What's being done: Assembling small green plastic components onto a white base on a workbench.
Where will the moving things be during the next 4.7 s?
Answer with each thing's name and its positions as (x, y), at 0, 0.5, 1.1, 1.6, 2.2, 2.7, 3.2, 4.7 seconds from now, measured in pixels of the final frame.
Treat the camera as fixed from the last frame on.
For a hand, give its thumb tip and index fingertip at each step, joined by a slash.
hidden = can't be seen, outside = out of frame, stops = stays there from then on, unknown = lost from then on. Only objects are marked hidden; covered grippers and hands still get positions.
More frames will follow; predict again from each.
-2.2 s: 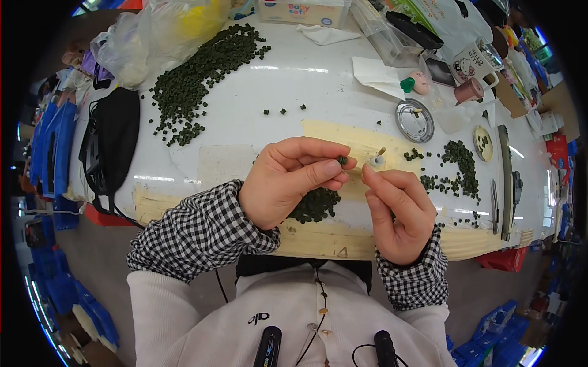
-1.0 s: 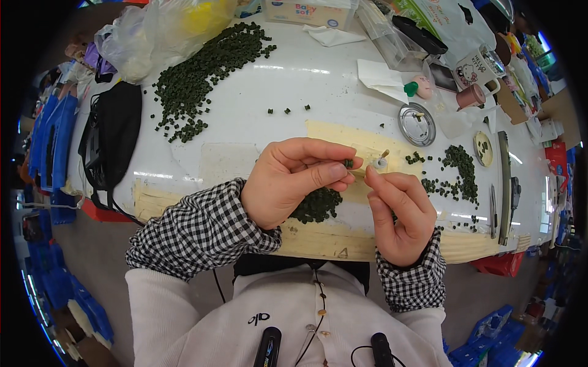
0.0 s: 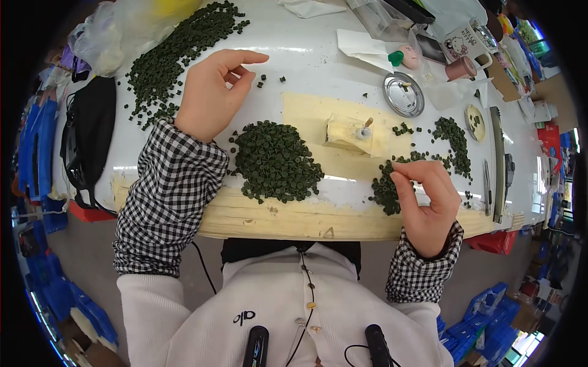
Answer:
small green plastic component: hidden hidden hidden (337, 157) (338, 164) (340, 170) stops
left hand: (254, 75)/(264, 62) (322, 180)/(324, 172) (331, 166)/(336, 159) (324, 158)/(339, 146) (326, 168)/(335, 157) (325, 177)/(333, 163) (326, 181)/(336, 164) (320, 179)/(333, 168)
right hand: (399, 176)/(402, 167) (381, 180)/(386, 178) (377, 187)/(375, 174) (368, 181)/(361, 158) (361, 185)/(362, 165) (364, 184)/(365, 162) (367, 179)/(359, 166) (344, 178)/(350, 169)

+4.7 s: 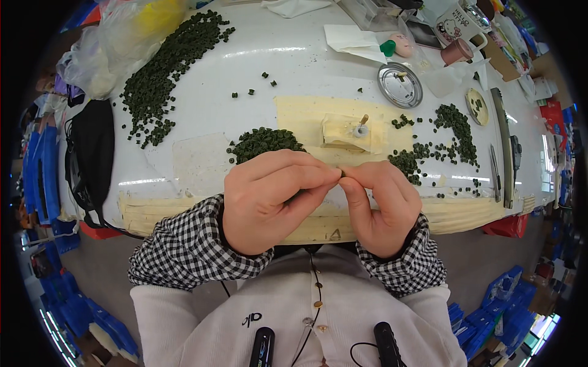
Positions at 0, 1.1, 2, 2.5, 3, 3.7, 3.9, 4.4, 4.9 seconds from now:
small green plastic component: (342, 172) (333, 159) (335, 164) (336, 166) (335, 168) (332, 158) (332, 158) (337, 164) (337, 165)
needle tool with brown handle: (364, 120) (364, 120) (364, 120) (364, 120) (364, 120) (366, 119) (367, 119) (362, 156) (364, 154)
left hand: (318, 184)/(329, 172) (317, 173)/(324, 156) (316, 177)/(326, 161) (317, 179)/(327, 161) (318, 177)/(327, 164) (315, 172)/(323, 157) (316, 172)/(324, 157) (319, 177)/(327, 165) (319, 177)/(327, 164)
right hand: (343, 180)/(348, 170) (345, 185)/(342, 156) (348, 186)/(341, 163) (348, 188)/(343, 160) (349, 187)/(342, 164) (373, 122)/(378, 105) (376, 124)/(383, 112) (365, 154)/(366, 141) (377, 147)/(374, 135)

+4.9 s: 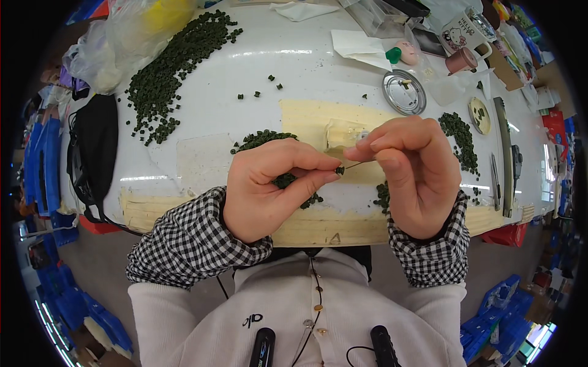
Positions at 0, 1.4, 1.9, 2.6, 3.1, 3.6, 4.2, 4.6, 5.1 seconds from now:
small green plastic component: (340, 170) (333, 160) (333, 162) (336, 164) (266, 102) (257, 92) stops
needle tool with brown handle: (367, 161) (376, 140) stops
small green plastic component: hidden hidden hidden hidden hidden hidden (347, 213) (351, 184) (344, 173)
left hand: (322, 181)/(331, 169) (316, 170)/(328, 155) (316, 173)/(327, 159) (317, 173)/(327, 160) (261, 106)/(264, 95) (315, 208)/(319, 196) (340, 223)/(351, 211) (339, 188)/(355, 174) (334, 180)/(344, 166)
right hand: (381, 154)/(378, 142) (352, 183)/(340, 157) (354, 185)/(341, 161) (354, 188)/(342, 162) (394, 169)/(396, 158) (387, 189)/(393, 183) (380, 195)/(385, 190) (370, 185)/(370, 172) (364, 183)/(359, 168)

